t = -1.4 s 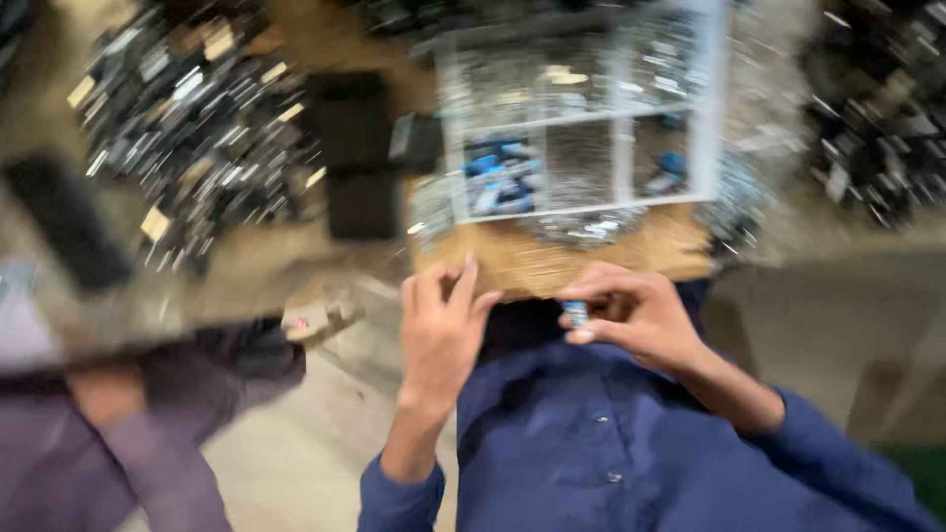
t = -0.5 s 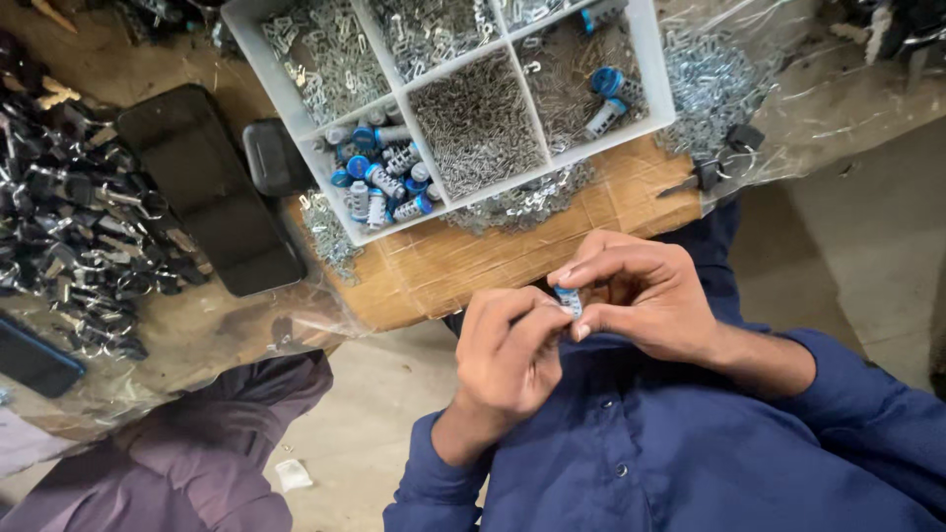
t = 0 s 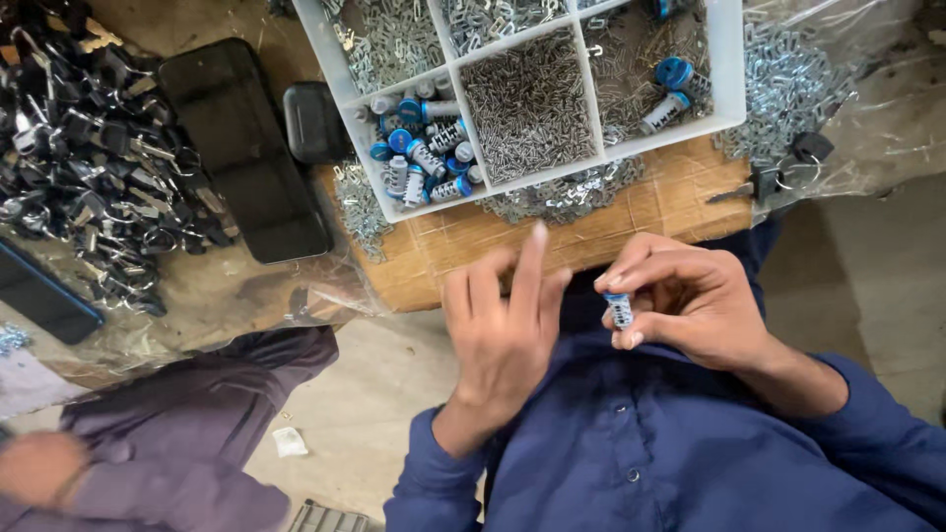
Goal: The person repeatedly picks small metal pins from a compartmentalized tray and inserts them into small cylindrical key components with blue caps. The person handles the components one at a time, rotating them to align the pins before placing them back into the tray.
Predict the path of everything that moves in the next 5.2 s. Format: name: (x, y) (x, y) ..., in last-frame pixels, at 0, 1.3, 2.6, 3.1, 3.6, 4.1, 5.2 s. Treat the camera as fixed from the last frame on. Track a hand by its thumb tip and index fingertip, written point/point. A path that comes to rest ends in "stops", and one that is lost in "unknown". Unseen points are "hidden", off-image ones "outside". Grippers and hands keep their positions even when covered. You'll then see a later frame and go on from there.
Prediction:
blue-capped lock cylinder: (621, 309) (607, 300) (631, 295) (622, 310) (622, 309) (621, 316) (500, 241)
black-headed keys on a ring: (783, 168) (783, 168) (783, 168) (783, 168) (783, 168) (783, 168) (369, 283)
left hand: (561, 286)/(541, 251) (587, 325)/(612, 314) (638, 300)/(636, 297) (622, 308)/(618, 304) (625, 314)/(613, 306) (628, 327)/(602, 292) (448, 278)/(421, 266)
right hand: (621, 329)/(611, 289) (610, 329)/(605, 285) (636, 324)/(629, 275) (633, 330)/(619, 287) (634, 327)/(628, 289) (635, 334)/(620, 298) (510, 248)/(498, 226)

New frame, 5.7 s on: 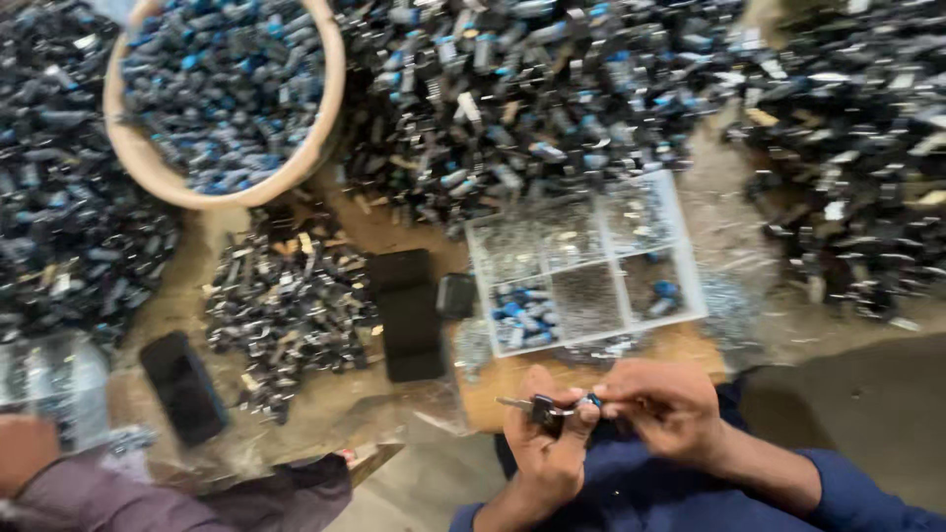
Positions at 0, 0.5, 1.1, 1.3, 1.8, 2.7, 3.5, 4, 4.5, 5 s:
blue-capped lock cylinder: hidden hidden (637, 293) (624, 300) (616, 306) (613, 314) (615, 319) stops
left hand: (586, 404)/(569, 391) (543, 279)/(541, 270) (588, 316)/(583, 311) (585, 319)/(586, 308) (597, 318)/(591, 311) (611, 315)/(604, 305) (606, 324)/(601, 312) (599, 318)/(593, 309) (605, 318)/(597, 307) (607, 327)/(597, 318)
right hand: (611, 400)/(607, 392) (673, 289)/(656, 269) (645, 297)/(630, 281) (627, 305)/(613, 287) (619, 327)/(616, 293) (626, 322)/(618, 305) (621, 328)/(618, 303) (624, 329)/(624, 296) (629, 327)/(631, 301) (627, 328)/(628, 307)

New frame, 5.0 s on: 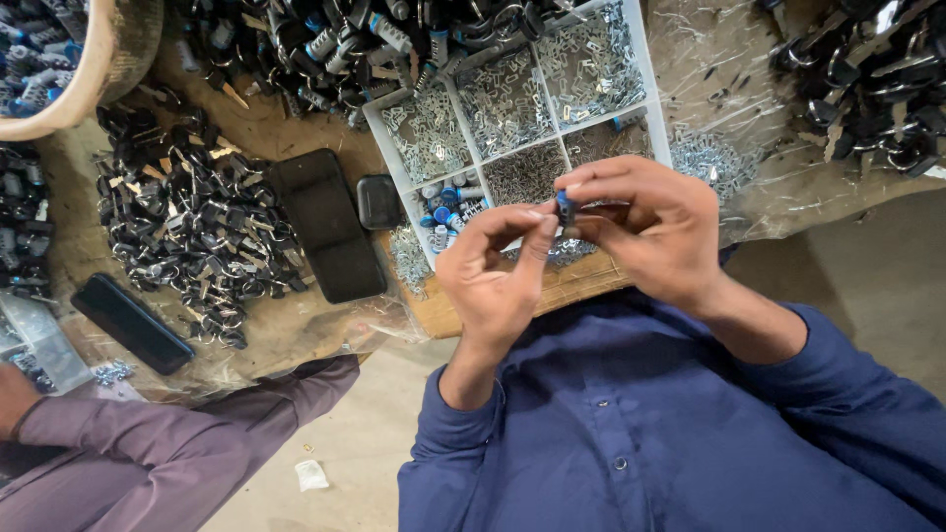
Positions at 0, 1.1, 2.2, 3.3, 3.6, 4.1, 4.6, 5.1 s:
blue-capped lock cylinder: (566, 208) (567, 202) (568, 199) (564, 194) (573, 208) (761, 275) (767, 279) (910, 221)
left hand: (548, 223)/(535, 215) (547, 207)/(526, 211) (547, 211)/(529, 208) (549, 219)/(536, 205) (533, 211)/(514, 196) (837, 55)/(860, 35) (918, 64)/(935, 41) (784, 293)/(790, 281)
right hand: (576, 220)/(575, 193) (572, 216)/(578, 186) (573, 211)/(577, 183) (572, 210)/(571, 181) (584, 216)/(577, 192) (757, 289)/(777, 254) (768, 295)/(781, 263) (883, 236)/(934, 208)

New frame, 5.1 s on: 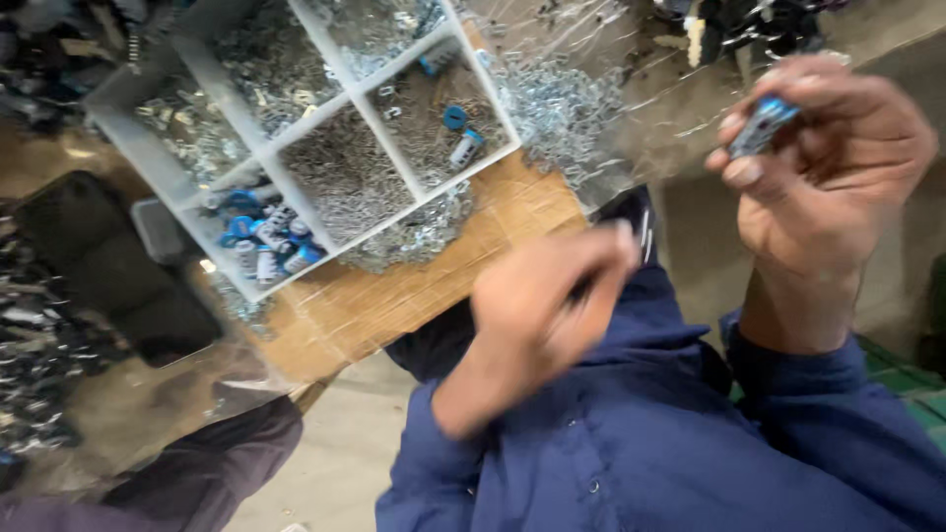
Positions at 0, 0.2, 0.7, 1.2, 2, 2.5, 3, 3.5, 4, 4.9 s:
blue-capped lock cylinder: (761, 127) (719, 120) (616, 238) (474, 345) (446, 344) (450, 345) (440, 403) (463, 361) (472, 344) (497, 342)
black-headed keys on a ring: (624, 236) (645, 158) (567, 218) stops
left hand: (623, 247)/(621, 232) (622, 187)/(624, 165) (470, 312)/(463, 299) (345, 327)/(290, 316) (380, 401)/(377, 383) (380, 348)/(367, 352) (423, 385)/(406, 371) (372, 366)/(360, 355) (455, 361)/(439, 357) (426, 347)/(406, 324)
right hand: (736, 152)/(785, 105) (701, 139)/(752, 94) (607, 259)/(630, 222) (488, 364)/(466, 334) (453, 361)/(434, 329) (461, 358)/(442, 325) (465, 406)/(440, 384) (474, 376)/(454, 348) (485, 359)/(469, 327) (504, 352)/(491, 321)

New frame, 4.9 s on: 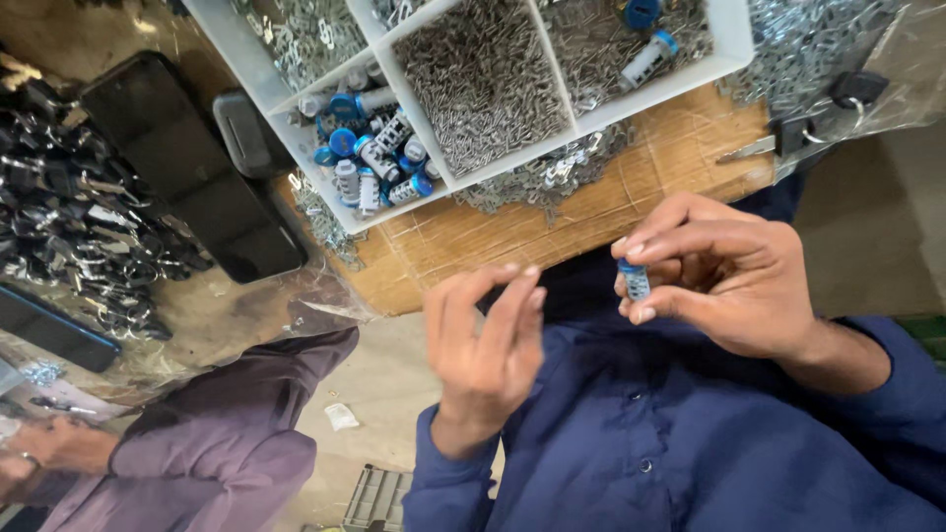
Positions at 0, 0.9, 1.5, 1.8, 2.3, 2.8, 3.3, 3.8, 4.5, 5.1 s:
blue-capped lock cylinder: (636, 281) (613, 282) (594, 307) (590, 304) (619, 301) (630, 295) (640, 282) (647, 289) (621, 288) (657, 280)
left hand: (545, 278)/(534, 248) (504, 296)/(496, 289) (588, 311)/(588, 304) (564, 335)/(589, 318) (539, 261)/(510, 236) (567, 291)/(578, 267) (574, 322)/(581, 315) (530, 258)/(532, 233) (604, 302)/(617, 292) (643, 286)/(660, 279)
right hand: (641, 293)/(634, 254) (621, 304)/(612, 259) (609, 321)/(591, 281) (607, 328)/(590, 290) (632, 314)/(619, 275) (642, 312)/(629, 270) (649, 302)/(643, 260) (650, 308)/(647, 262) (637, 306)/(627, 266) (667, 307)/(666, 256)

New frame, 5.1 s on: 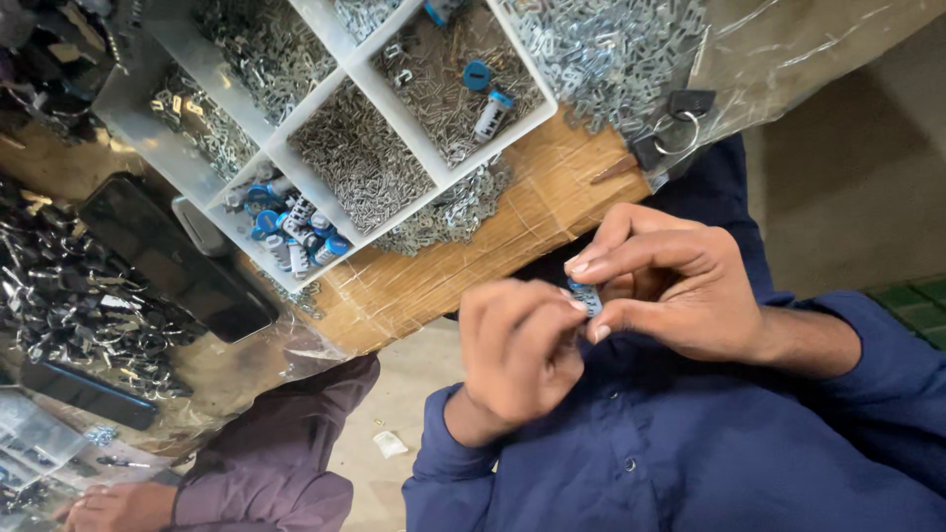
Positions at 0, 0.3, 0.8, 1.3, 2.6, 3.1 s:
blue-capped lock cylinder: (585, 296) (600, 325) (670, 263) (607, 284) (536, 345) (546, 372)
left hand: (569, 304)/(567, 299) (586, 323)/(579, 287) (570, 215)/(569, 154) (513, 304)/(513, 289) (519, 366)/(508, 360) (543, 379)/(521, 347)
right hand: (601, 318)/(585, 274) (618, 347)/(600, 304) (673, 287)/(674, 242) (619, 306)/(607, 260) (550, 356)/(538, 331) (569, 385)/(548, 360)

